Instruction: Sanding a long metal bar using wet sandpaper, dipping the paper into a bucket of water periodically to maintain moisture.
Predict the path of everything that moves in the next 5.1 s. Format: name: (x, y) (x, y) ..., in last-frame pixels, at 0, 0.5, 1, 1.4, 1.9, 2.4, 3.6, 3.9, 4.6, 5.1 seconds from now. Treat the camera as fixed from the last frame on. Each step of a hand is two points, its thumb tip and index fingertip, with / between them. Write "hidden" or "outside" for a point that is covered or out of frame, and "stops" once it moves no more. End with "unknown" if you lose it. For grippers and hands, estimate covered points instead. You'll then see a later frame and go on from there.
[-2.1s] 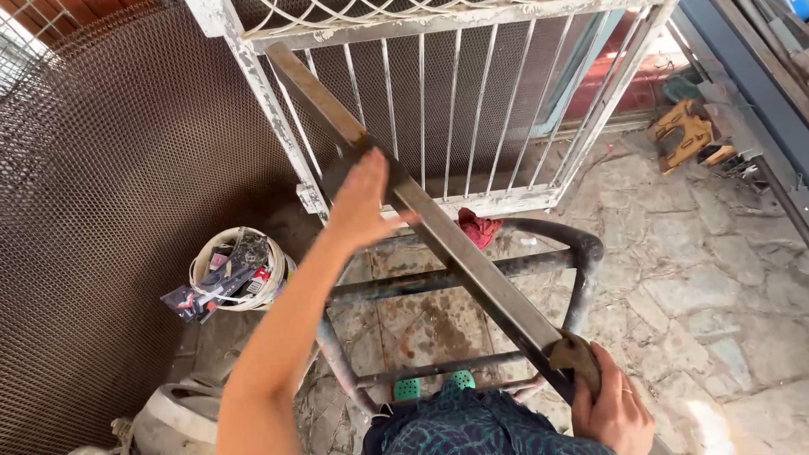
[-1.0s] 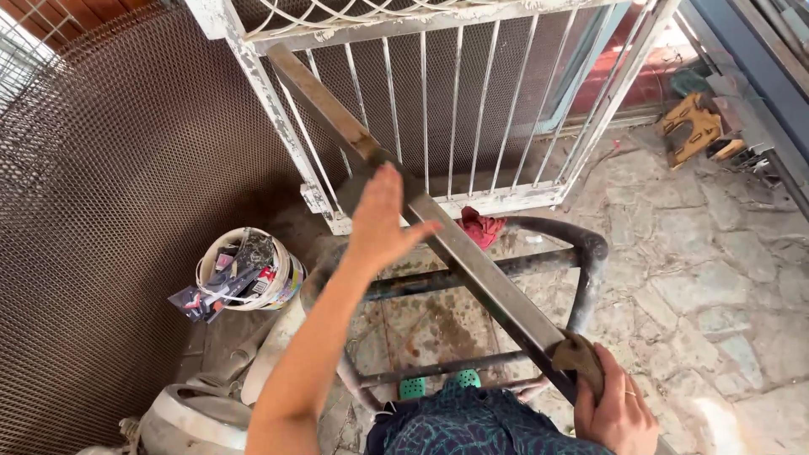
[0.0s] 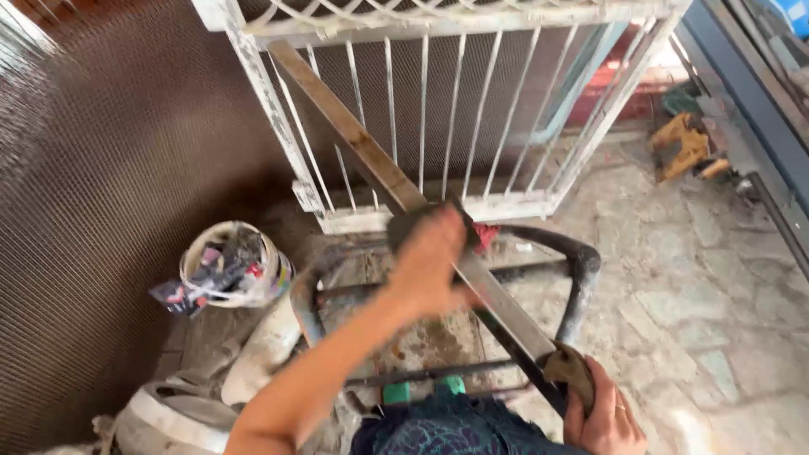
dark sandpaper sheet: (431, 229) (376, 186) (401, 204) (363, 178) (414, 211) (440, 258) (433, 233) (396, 213) (449, 272) (402, 233)
left hand: (484, 307)/(458, 210) (444, 227)/(400, 166) (454, 273)/(434, 191) (429, 221)/(392, 157) (472, 288)/(451, 215) (475, 353)/(475, 257) (488, 302)/(462, 228) (451, 242)/(420, 190) (455, 323)/(484, 270) (461, 276)/(433, 220)

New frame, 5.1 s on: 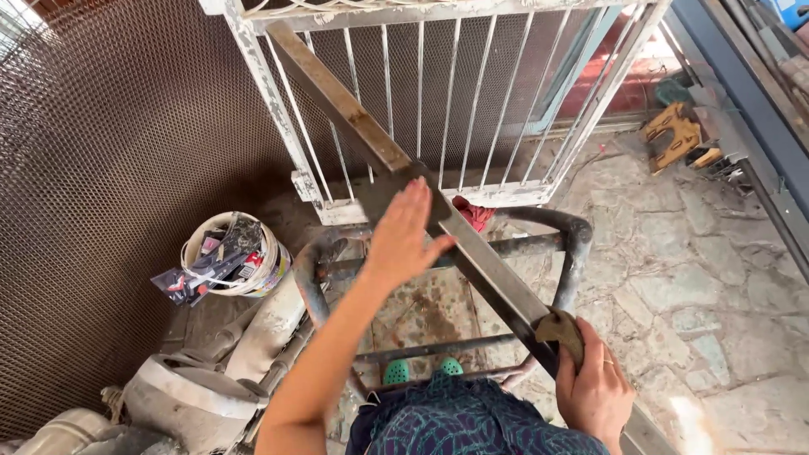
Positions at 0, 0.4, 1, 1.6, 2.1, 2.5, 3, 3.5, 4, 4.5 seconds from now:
dark sandpaper sheet: (402, 198) (426, 210) (456, 257) (411, 203) (442, 227) (412, 197) (427, 215) (424, 198) (367, 147) (414, 191)
left hand: (458, 237)/(431, 187) (482, 263)/(457, 196) (498, 327)/(493, 258) (461, 260)/(441, 191) (464, 288)/(477, 227) (466, 243)/(445, 179) (470, 280)/(464, 198) (469, 262)/(462, 194) (424, 181)/(395, 130) (460, 257)/(453, 184)

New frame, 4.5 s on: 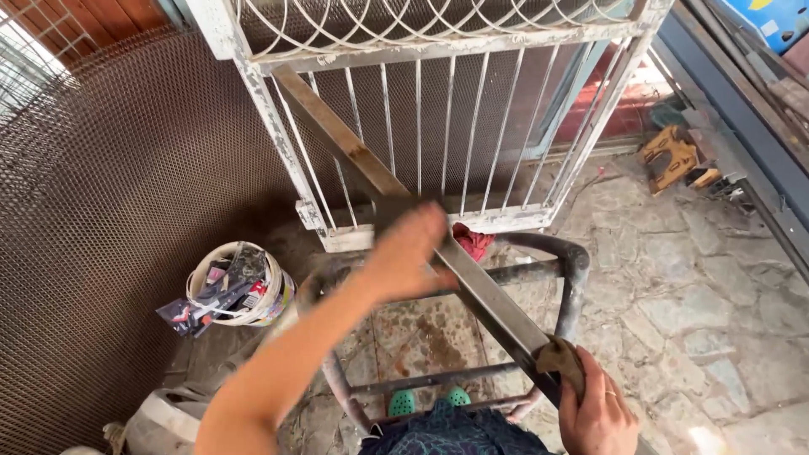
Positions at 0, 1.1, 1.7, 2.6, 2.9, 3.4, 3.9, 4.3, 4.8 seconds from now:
dark sandpaper sheet: (411, 224) (393, 209) (394, 221) (364, 191) (367, 191) (391, 206) (417, 235) (403, 225) (399, 219)
left hand: (458, 288)/(448, 216) (446, 263)/(430, 197) (424, 263)/(426, 235) (429, 239)/(393, 175) (432, 233)/(404, 170) (450, 261)/(428, 197) (463, 298)/(455, 225) (460, 279)/(438, 208) (460, 278)/(431, 199)

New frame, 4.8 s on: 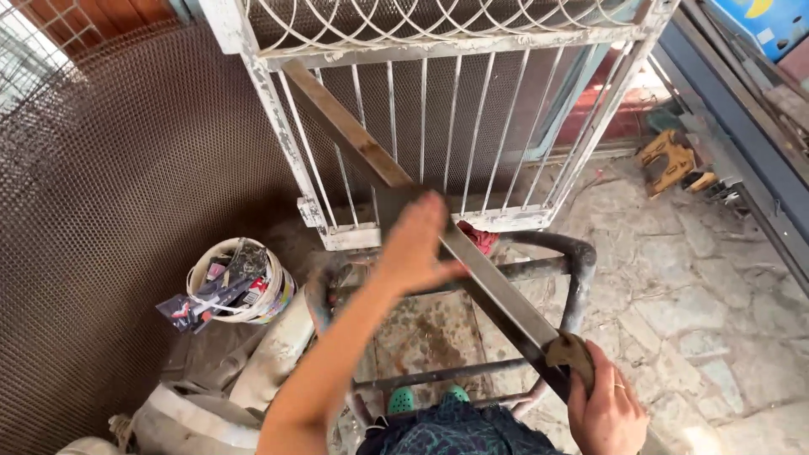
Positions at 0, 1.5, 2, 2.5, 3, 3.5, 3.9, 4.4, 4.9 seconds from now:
dark sandpaper sheet: (412, 215) (397, 193) (431, 220) (485, 273) (423, 227) (438, 243) (479, 275) (513, 310) (528, 327)
left hand: (473, 274)/(444, 196) (456, 235)/(425, 180) (485, 275)/(463, 232) (522, 335)/(522, 279) (455, 263)/(453, 217) (462, 294)/(469, 235) (462, 334)/(510, 298) (506, 396)/(552, 317) (558, 432)/(561, 344)

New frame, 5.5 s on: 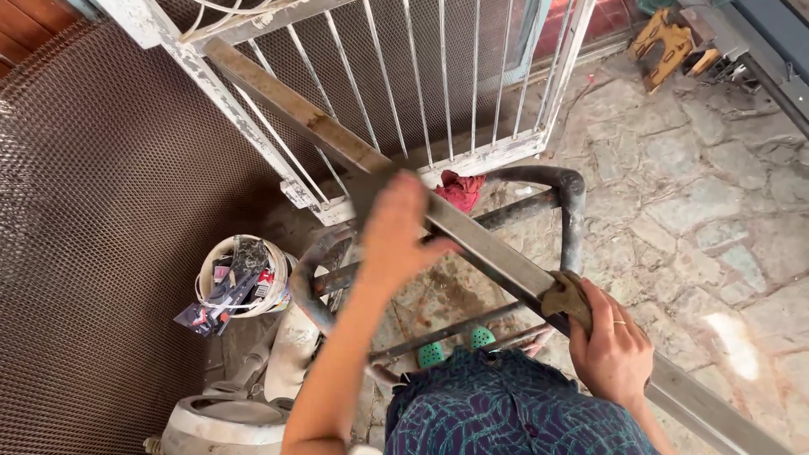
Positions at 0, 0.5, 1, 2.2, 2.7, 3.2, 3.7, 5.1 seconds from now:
dark sandpaper sheet: (387, 197) (370, 188) (384, 189) (448, 232) (372, 189) (364, 174) (385, 184) (398, 211)
left hand: (456, 250)/(424, 181) (444, 233)/(398, 171) (458, 241)/(414, 166) (508, 303)/(489, 248) (443, 231)/(398, 164) (437, 219)/(390, 159) (452, 238)/(430, 187) (396, 235)/(402, 195)
right hand: (580, 311)/(586, 282) (578, 311)/(584, 283) (580, 309)/(584, 281) (576, 309)/(584, 280) (577, 308)/(584, 281) (577, 305)/(585, 279) (575, 311)/(583, 279) (553, 320)/(545, 276)

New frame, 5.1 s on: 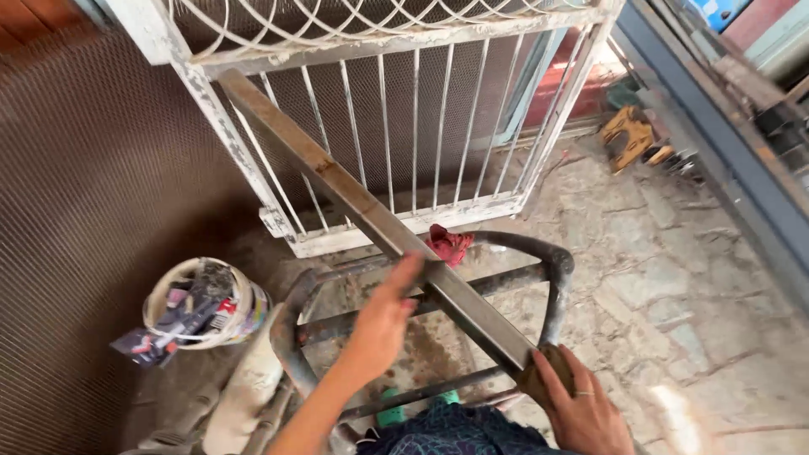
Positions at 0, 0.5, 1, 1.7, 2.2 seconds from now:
dark sandpaper sheet: (411, 276) (317, 372) (319, 402) (384, 341) (392, 313)
olive-brown rag: (547, 373) (375, 215) (287, 127) (607, 431) outside
left hand: (410, 303)/(414, 258) (291, 407)/(288, 408) (285, 440)/(297, 404) (333, 343)/(345, 367) (339, 311)/(377, 294)
right hand: (539, 398)/(535, 351) (380, 238)/(368, 202) (302, 155)/(291, 117) outside/(608, 441) outside/(630, 451)

